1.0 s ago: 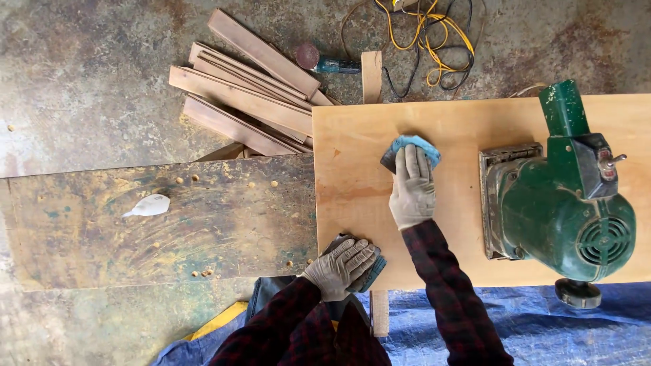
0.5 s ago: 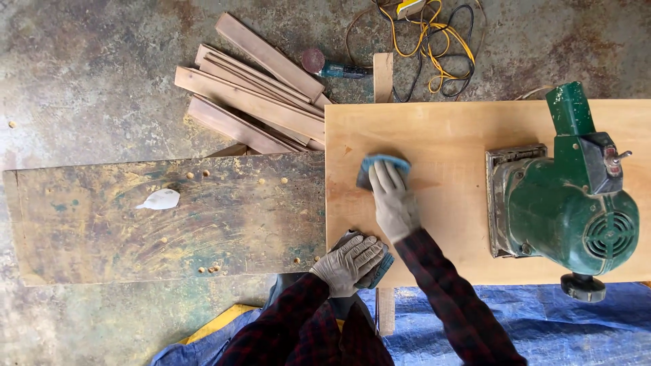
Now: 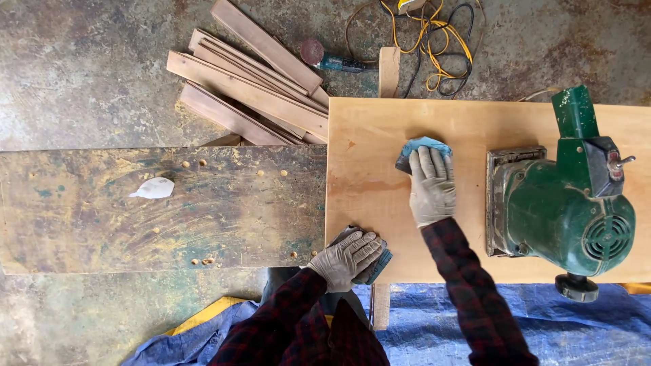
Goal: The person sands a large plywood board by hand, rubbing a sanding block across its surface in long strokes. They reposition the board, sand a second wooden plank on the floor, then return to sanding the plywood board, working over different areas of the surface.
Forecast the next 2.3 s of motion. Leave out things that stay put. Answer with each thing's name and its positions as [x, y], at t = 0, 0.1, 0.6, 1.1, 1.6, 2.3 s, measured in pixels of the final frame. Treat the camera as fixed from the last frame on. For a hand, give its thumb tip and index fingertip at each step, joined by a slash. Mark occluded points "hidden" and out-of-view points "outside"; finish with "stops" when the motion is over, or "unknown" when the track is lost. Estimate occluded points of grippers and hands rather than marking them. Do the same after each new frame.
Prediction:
blue sanding block: [423, 156] [390, 179] [375, 184] [372, 171] [356, 180] [425, 187]
left hand: [362, 274]/[381, 247] [365, 273]/[382, 247] [360, 275]/[380, 252] [379, 270]/[392, 243] [378, 261]/[392, 238] [388, 280]/[407, 258]
right hand: [402, 185]/[400, 162] [381, 200]/[379, 178] [365, 203]/[361, 181] [367, 198]/[359, 179] [352, 200]/[346, 178] [427, 206]/[415, 187]

